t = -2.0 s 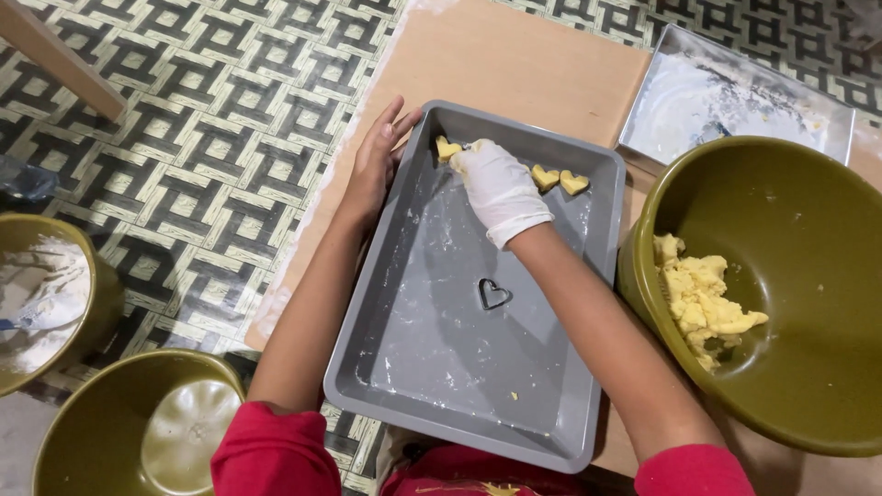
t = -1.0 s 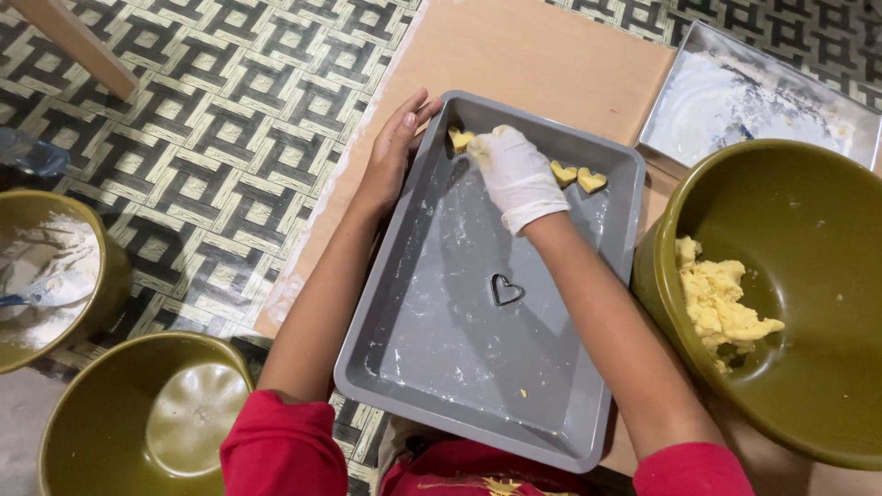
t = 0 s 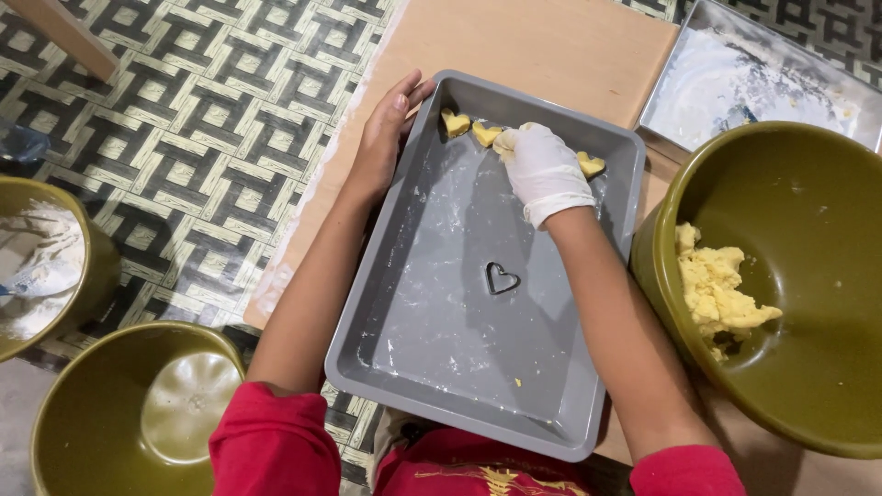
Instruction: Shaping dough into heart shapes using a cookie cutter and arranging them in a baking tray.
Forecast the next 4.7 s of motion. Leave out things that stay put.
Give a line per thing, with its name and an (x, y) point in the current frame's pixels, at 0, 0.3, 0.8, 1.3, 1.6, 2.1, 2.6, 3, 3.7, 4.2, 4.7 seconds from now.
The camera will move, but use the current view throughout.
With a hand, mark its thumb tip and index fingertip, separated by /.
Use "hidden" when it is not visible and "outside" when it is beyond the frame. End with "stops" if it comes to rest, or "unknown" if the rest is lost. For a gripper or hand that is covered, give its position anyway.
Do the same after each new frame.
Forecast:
heart-shaped dough piece: hidden hidden hidden (529, 149) (525, 146) (512, 135) stops
heart-shaped dough piece: (558, 156) (558, 156) (558, 156) (558, 156) (558, 156) (558, 156) (558, 156) (556, 156) (537, 147) stops
right hand: (505, 151)/(498, 154) (496, 152)/(488, 153) (516, 140)/(506, 135) (555, 169)/(542, 172) (543, 165)/(532, 170) (548, 159)/(536, 162) (566, 134)/(557, 129) (572, 147)/(564, 148) (554, 165)/(557, 146) (547, 155)/(558, 156) (561, 146)/(553, 139)

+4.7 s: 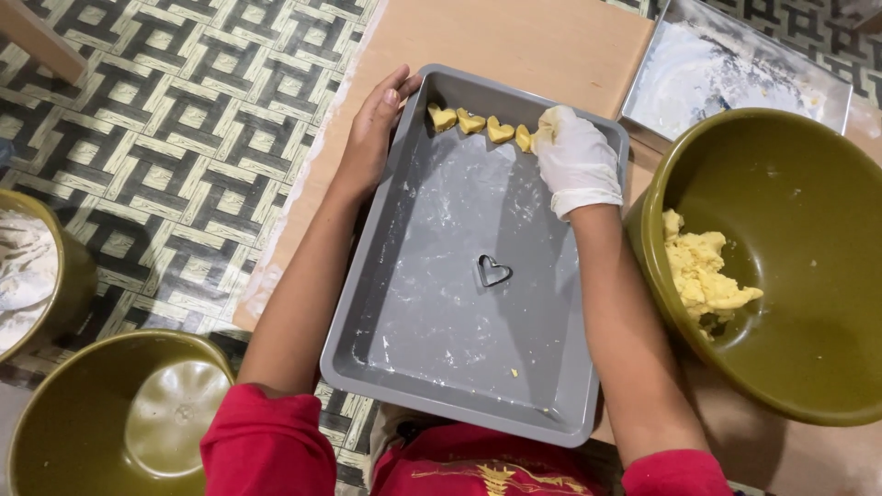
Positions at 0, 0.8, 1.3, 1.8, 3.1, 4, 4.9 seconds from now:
yellow dough lump: (701, 273) (701, 273) (701, 273) (701, 273) (693, 311) (719, 305) (703, 303)
large olive green mixing bowl: (776, 263) (776, 263) (776, 263) (776, 263) (810, 274) (790, 277) (790, 268)
left hand: (393, 94)/(406, 67) (395, 93)/(408, 67) (395, 93)/(409, 68) (393, 95)/(407, 69) (701, 418)/(764, 354) (683, 422)/(749, 362) unknown
right hand: (551, 141)/(543, 134) (550, 184)/(582, 144) (580, 170)/(587, 119) (544, 188)/(546, 173) (658, 221)/(643, 225) (654, 232)/(644, 247) (675, 276)/(665, 267)

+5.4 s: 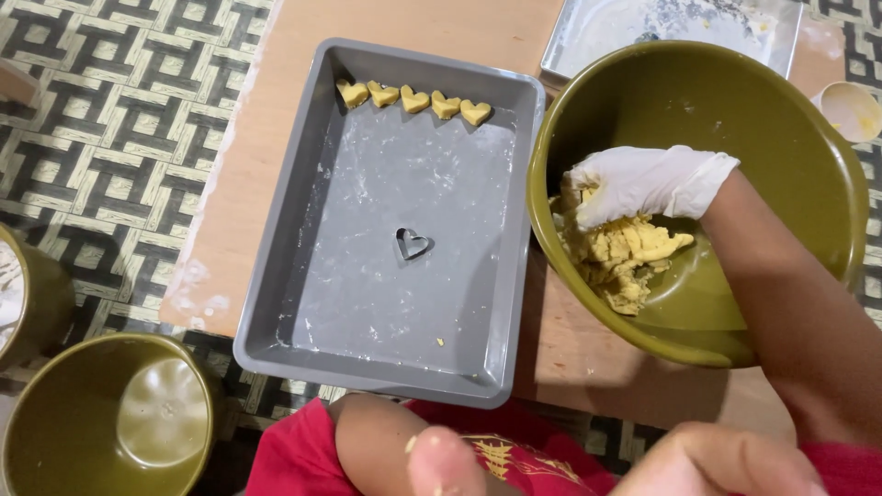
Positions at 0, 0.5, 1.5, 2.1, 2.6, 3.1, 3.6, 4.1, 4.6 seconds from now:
yellow dough lump: (623, 251) (622, 246) (620, 251) (602, 241) (619, 236) (614, 235) (607, 217) (595, 249) (610, 245)
right hand: (593, 224)/(587, 214) (587, 217)/(600, 212) (590, 208)/(583, 204) (598, 200)/(595, 201) (638, 244)/(595, 180) (644, 279)/(671, 276) (613, 242)/(610, 220) (600, 224)/(556, 200) (601, 230)/(575, 198)

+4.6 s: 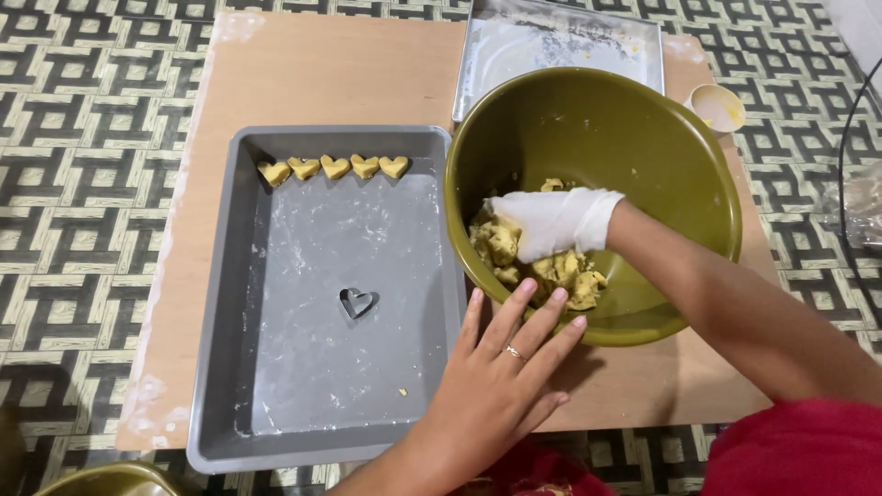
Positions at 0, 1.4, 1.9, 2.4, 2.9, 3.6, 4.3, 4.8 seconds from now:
yellow dough lump: (535, 259) (541, 264) (522, 252) (529, 252) (550, 258) (537, 247) (531, 251) (542, 240)
right hand: (523, 247)/(497, 223) (519, 228)/(488, 223) (528, 282)/(488, 205) (531, 250)/(543, 249) (493, 225)/(490, 207) (586, 295)/(539, 214) (541, 232)/(532, 234) (581, 242)/(569, 223)

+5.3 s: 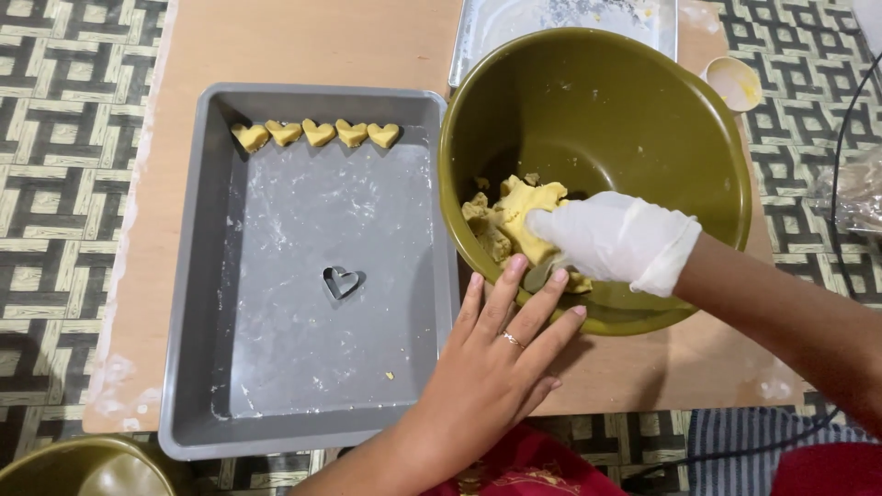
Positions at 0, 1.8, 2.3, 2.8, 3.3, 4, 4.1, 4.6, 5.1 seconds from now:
yellow dough lump: (521, 223) (534, 264) (522, 292) (518, 259) (517, 261) (599, 352) stops
large olive green mixing bowl: (595, 179) (597, 187) (594, 187) (594, 186) (595, 188) (603, 200) stops
left hand: (560, 380)/(581, 310) (564, 386)/(579, 317) (560, 386)/(576, 318) (559, 385)/(576, 316) (560, 384)/(576, 317) (629, 258)/(608, 215) (640, 182)/(600, 159) (630, 176)/(620, 160) (639, 220)/(625, 198)
right hand: (556, 248)/(561, 250) (538, 132)/(538, 163) (511, 137)/(500, 163) (509, 140)/(537, 158) (520, 147)/(514, 157) (532, 152)/(544, 164) (527, 158)/(542, 166) (505, 161)/(528, 149) (505, 168)/(530, 132)

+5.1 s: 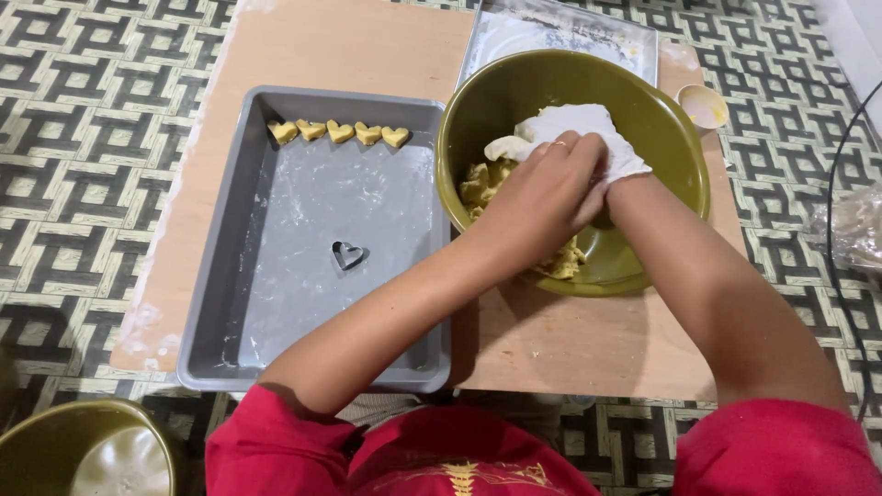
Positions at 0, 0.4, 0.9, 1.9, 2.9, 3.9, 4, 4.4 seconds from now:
left hand: (605, 189)/(594, 173) (600, 192)/(583, 192) (638, 241)/(620, 244) (553, 159)/(548, 144) (577, 176)/(560, 182) (540, 131)/(530, 120) (535, 123)/(526, 109) (505, 117)/(496, 111)
right hand: (504, 168)/(527, 140) (542, 176)/(522, 134) (510, 69)/(485, 149) (558, 67)/(515, 109) (559, 56)/(500, 110) (513, 140)/(515, 138) (506, 141)/(506, 129) (492, 124)/(500, 59)

